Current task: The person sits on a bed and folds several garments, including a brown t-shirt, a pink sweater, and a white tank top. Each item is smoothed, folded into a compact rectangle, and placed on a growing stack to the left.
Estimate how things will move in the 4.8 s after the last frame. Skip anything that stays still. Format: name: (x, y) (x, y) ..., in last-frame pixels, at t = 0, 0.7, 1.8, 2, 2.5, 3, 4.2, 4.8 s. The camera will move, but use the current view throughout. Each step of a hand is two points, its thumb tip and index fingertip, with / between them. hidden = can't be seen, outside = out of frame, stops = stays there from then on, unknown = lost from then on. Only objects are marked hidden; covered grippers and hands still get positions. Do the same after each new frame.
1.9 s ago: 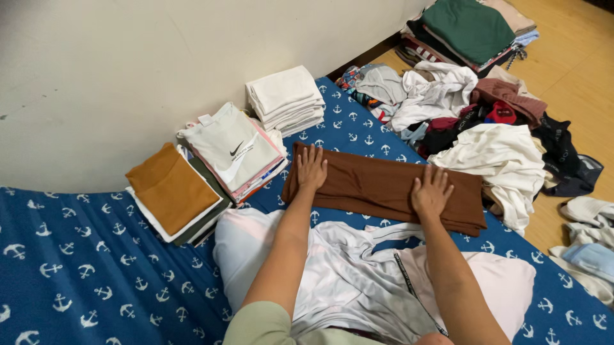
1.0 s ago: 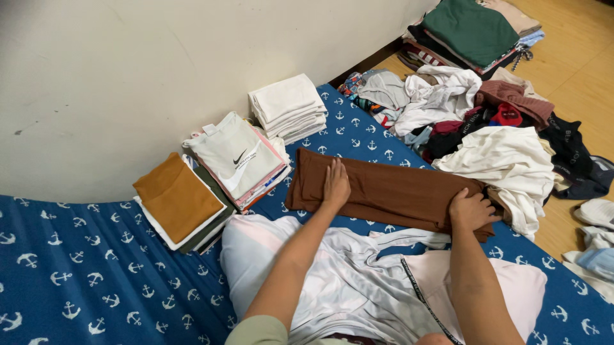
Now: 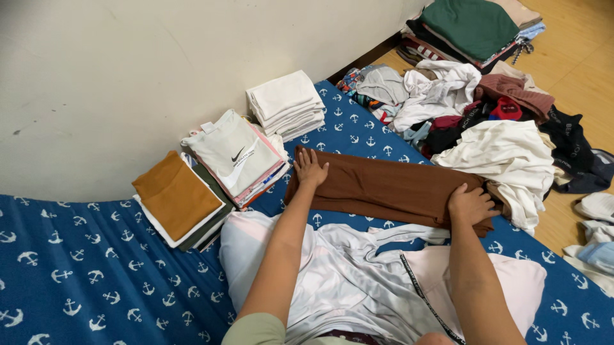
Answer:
brown t-shirt: (389, 190) (388, 191) (388, 187) (391, 186) (413, 190) (401, 195) (358, 184) (360, 185)
left hand: (327, 162)/(311, 148) (360, 190)/(351, 168) (377, 203)/(376, 169) (374, 211)/(379, 166) (402, 221)/(413, 171) (354, 180)/(354, 173) (317, 187)/(320, 165) (371, 178)/(371, 161)
right hand: (465, 181)/(483, 189) (460, 183)/(493, 175) (464, 196)/(460, 169) (476, 194)/(476, 161) (496, 185)/(502, 148) (442, 170)/(457, 140) (382, 184)/(391, 169) (373, 178)/(378, 162)

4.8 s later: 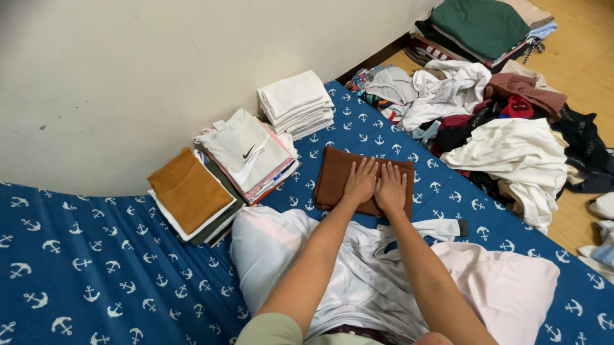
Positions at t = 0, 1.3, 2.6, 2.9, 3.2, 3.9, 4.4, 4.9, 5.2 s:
brown t-shirt: (366, 183) (363, 184) (363, 181) (365, 181) (362, 182) (366, 186) (366, 183) (342, 169) (342, 160)
left hand: (377, 177)/(377, 160) (365, 183)/(365, 164) (336, 177)/(330, 161) (355, 185)/(358, 169) (354, 186)/(355, 167) (347, 171)/(338, 153) (350, 170)/(345, 173) (343, 156)/(348, 157) (335, 144)/(345, 146)
right hand: (378, 176)/(384, 161) (366, 182)/(368, 163) (386, 183)/(394, 165) (356, 183)/(360, 166) (356, 183)/(360, 167) (390, 189)/(408, 177) (393, 181)/(389, 180) (350, 177)/(344, 173) (366, 178)/(328, 188)

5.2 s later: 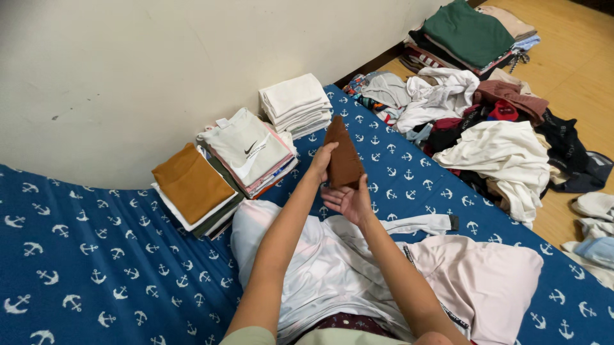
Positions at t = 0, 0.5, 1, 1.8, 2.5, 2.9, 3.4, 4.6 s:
brown t-shirt: (342, 158) (369, 171) (368, 178) (365, 184) (368, 182) (364, 185) stops
left hand: (336, 142)/(345, 145) (326, 163)/(330, 162) (333, 187)/(334, 171) (330, 183)/(332, 165) (354, 178)/(350, 161) (348, 176)/(336, 163) (340, 180)/(330, 165) (340, 183)/(330, 167)
right hand: (366, 175)/(329, 185) (404, 172)/(403, 162) (404, 180)/(404, 172) (395, 171)/(393, 146) (355, 171)/(356, 156) (373, 170)/(383, 156) (384, 175)/(392, 158) (361, 168)/(368, 154)

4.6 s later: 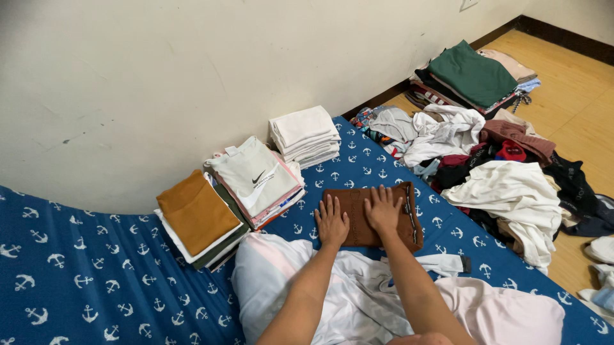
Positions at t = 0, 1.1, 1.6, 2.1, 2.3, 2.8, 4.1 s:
left hand: (345, 214)/(335, 197) (361, 221)/(357, 202) (356, 216)/(351, 198) (340, 212)/(331, 196) (339, 210)/(328, 196) (356, 216)/(351, 198) (335, 205)/(321, 193)
right hand: (367, 199)/(374, 186) (392, 215)/(404, 193) (355, 212)/(356, 197) (380, 213)/(390, 198) (399, 214)/(411, 198) (381, 213)/(384, 193) (391, 206)/(401, 191)

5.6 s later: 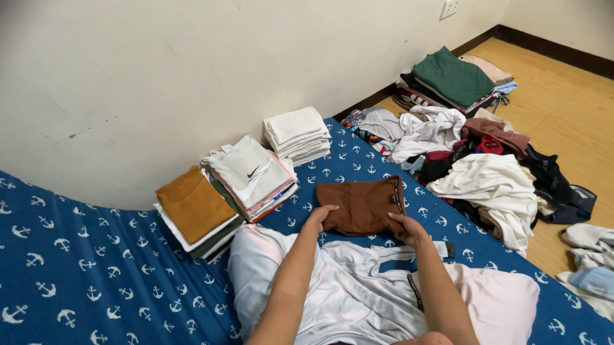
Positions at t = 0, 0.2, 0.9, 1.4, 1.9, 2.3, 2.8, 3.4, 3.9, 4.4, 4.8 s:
brown t-shirt: (361, 207) (361, 203) (365, 201) (343, 178) (321, 176) (251, 154) (253, 172) (249, 175) (250, 171) (246, 171) (249, 175)
left hand: (339, 205)/(339, 207) (341, 199)/(347, 200) (320, 203)/(320, 200) (296, 168)/(315, 181) (304, 169)/(316, 165) (230, 150)/(239, 145) (243, 171)/(229, 157) (231, 177)/(208, 176) (227, 161)/(208, 151) (260, 159)/(248, 150) (261, 165)/(249, 155)
right hand: (387, 210)/(386, 214) (412, 200)/(389, 197) (378, 194)/(372, 189) (364, 168)/(352, 163) (352, 170)/(345, 162) (361, 177)/(354, 173) (375, 195)/(368, 190) (376, 196)/(369, 190) (379, 195)/(373, 188) (377, 196)/(371, 189) (311, 176)/(307, 169)

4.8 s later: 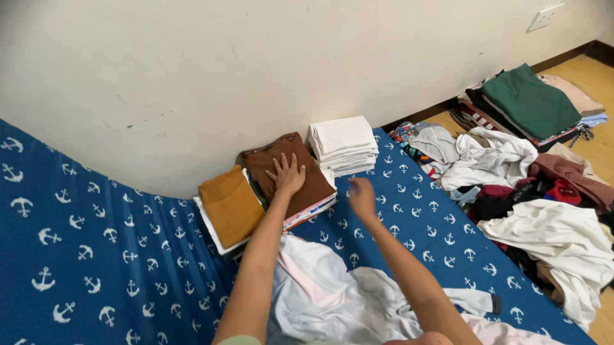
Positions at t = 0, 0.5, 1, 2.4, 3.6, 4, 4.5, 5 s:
left hand: (304, 168)/(293, 154) (292, 168)/(294, 157) (294, 164)/(289, 152) (309, 179)/(301, 162) (301, 171)/(297, 158) (299, 166)/(296, 154) (294, 162)/(290, 150) (381, 208)/(373, 184)
right hand: (353, 188)/(351, 180) (287, 185)/(283, 162) (284, 212)/(290, 183) (328, 222)/(309, 199) (297, 207)/(299, 186) (331, 224)/(320, 199) (422, 234)/(430, 217) (475, 242)/(491, 228)

